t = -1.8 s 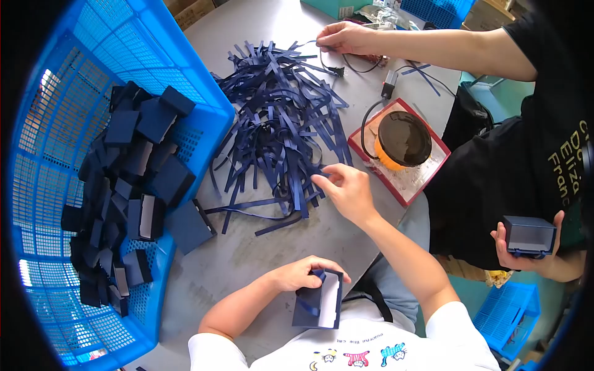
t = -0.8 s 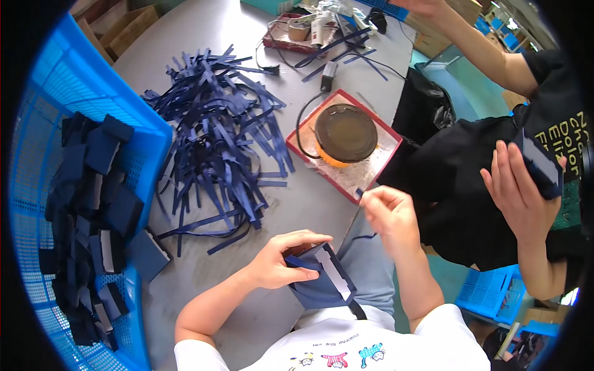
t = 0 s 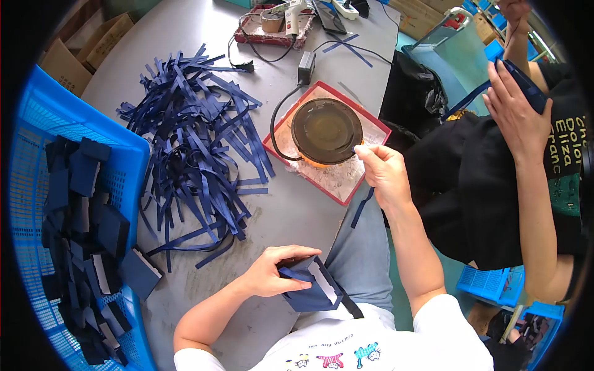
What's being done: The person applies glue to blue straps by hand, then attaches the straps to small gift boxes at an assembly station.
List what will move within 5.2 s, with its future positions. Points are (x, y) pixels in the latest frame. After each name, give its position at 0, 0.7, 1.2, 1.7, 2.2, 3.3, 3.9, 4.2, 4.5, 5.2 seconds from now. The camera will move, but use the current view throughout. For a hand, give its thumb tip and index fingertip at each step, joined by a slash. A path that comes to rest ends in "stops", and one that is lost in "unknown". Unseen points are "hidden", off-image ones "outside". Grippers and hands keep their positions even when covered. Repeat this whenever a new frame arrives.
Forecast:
small navy gift box: (310, 284) (293, 280) (290, 291) (290, 288) (291, 271) (312, 263) (309, 276) (301, 298) (302, 314) (279, 322)
blue ribbon strap: (359, 225) (335, 256) (325, 280) (326, 281) (334, 249) (358, 210) (360, 254) (339, 281) (341, 302) (312, 271)
left hand: (310, 286)/(322, 253) (287, 281)/(289, 244) (288, 299)/(290, 256) (290, 295)/(290, 256) (286, 274)/(280, 238) (314, 265)/(313, 235) (309, 278)/(308, 243) (302, 302)/(305, 263) (302, 321)/(307, 281) (277, 328)/(275, 294)

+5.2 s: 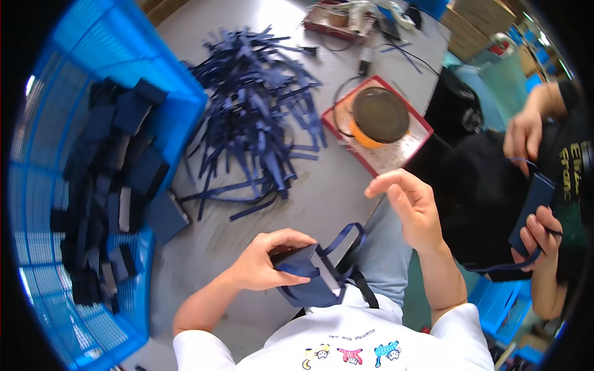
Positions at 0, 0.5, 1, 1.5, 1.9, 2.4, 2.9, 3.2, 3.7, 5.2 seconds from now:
small navy gift box: (310, 276) outside hidden hidden hidden hidden hidden hidden hidden hidden
small navy gift box: (168, 217) (168, 217) (168, 217) (249, 257) (312, 287) (354, 235) (344, 243) (344, 243) (333, 232) (316, 232)
blue ribbon strap: hidden hidden hidden (301, 222) (357, 216) (376, 202) (396, 180) (396, 181) (386, 201) (365, 205)
left hand: (307, 283)/(313, 246) outside (188, 263)/(166, 230) (248, 301)/(230, 219) (315, 291)/(334, 245) (356, 239)/(371, 177) (346, 247)/(359, 207) (346, 247)/(359, 207) (334, 227)/(336, 192) (315, 229)/(313, 193)
right hand: (385, 193)/(374, 192) (286, 181)/(272, 181) (287, 194)/(285, 195) (330, 205)/(319, 200) (380, 179)/(372, 181) (382, 173)/(380, 179) (411, 133)/(411, 143) (407, 132)/(409, 142) (410, 169)/(414, 181) (385, 190)/(376, 192)

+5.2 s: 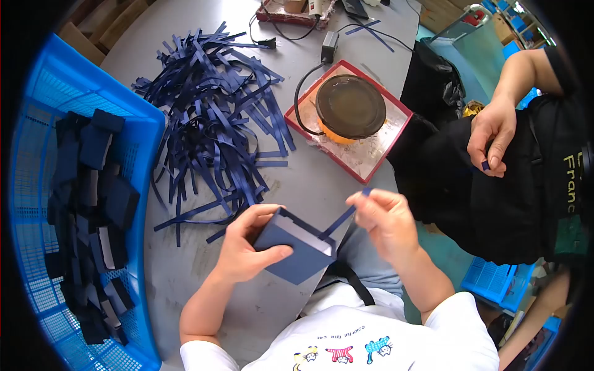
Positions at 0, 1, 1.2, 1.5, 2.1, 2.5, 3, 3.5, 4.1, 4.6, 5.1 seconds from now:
small navy gift box: (295, 247) (333, 234) (338, 231) (343, 234) (335, 238) (327, 276) (329, 287) (316, 263) (281, 311) (290, 314) (284, 309)
blue ribbon strap: (342, 218) (381, 189) (388, 188) (387, 184) (375, 204) (372, 266) (367, 259) (338, 207) (275, 291) (286, 315) (285, 316)
blue ribbon strap: hidden hidden hidden hidden hidden hidden hidden hidden (220, 238) (208, 242) (262, 264)
left hand: (290, 252)/(282, 211) (334, 244)/(336, 202) (342, 240)/(343, 201) (347, 241)/(348, 205) (337, 246)/(339, 208) (328, 287)/(328, 244) (333, 302)/(332, 256) (317, 274)/(307, 234) (290, 305)/(319, 272) (293, 309)/(316, 285) (286, 310)/(302, 266)
right hand: (362, 199)/(353, 201) (397, 143)/(387, 138) (396, 135)/(391, 139) (387, 126)/(387, 134) (393, 156)/(396, 166) (357, 252)/(362, 252) (356, 269)/(362, 263) (371, 231)/(375, 214) (320, 305)/(316, 298) (234, 237)/(229, 230) (281, 220)/(275, 216)

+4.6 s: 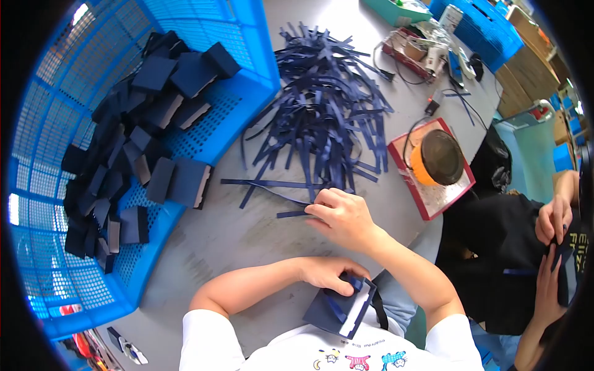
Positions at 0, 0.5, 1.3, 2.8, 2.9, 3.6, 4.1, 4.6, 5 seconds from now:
small navy gift box: (341, 306) (347, 297) (341, 250) (389, 264) (388, 262) (387, 255) (387, 257) (388, 247) (370, 231)
blue ribbon strap: (336, 306) (344, 304) (334, 249) (377, 268) (376, 265) (365, 248) (365, 246) (368, 237) (356, 222)
blue ribbon strap: (299, 213) (374, 244) (408, 221) (454, 219) (456, 221) (437, 262) (427, 263) (428, 243) (452, 221)
left hand: (356, 299)/(369, 288) (356, 296)/(377, 263) (347, 238)/(359, 199) (393, 262)/(403, 236) (392, 258)/(403, 231) (383, 261)/(395, 222) (382, 264)/(396, 224) (385, 248)/(393, 212) (372, 226)/(376, 199)
right hand: (319, 219)/(319, 211) (395, 215)/(392, 211) (414, 221)/(406, 223) (461, 181)/(459, 193) (464, 186)/(462, 198) (420, 270)/(423, 272) (414, 268)/(419, 269) (434, 248)/(427, 258) (483, 216)/(474, 214)

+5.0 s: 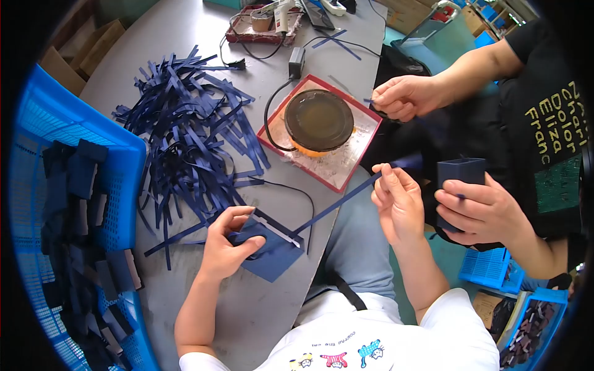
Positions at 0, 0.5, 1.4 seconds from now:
small navy gift box: (266, 247) (275, 250) (291, 253)
blue ribbon strap: (246, 246) (254, 249) (271, 248)
left hand: (265, 241)/(257, 212) (274, 246)/(265, 215) (292, 251)/(286, 220)
right hand: (391, 167)/(378, 171) (365, 146)/(356, 156) (358, 146)/(361, 160)

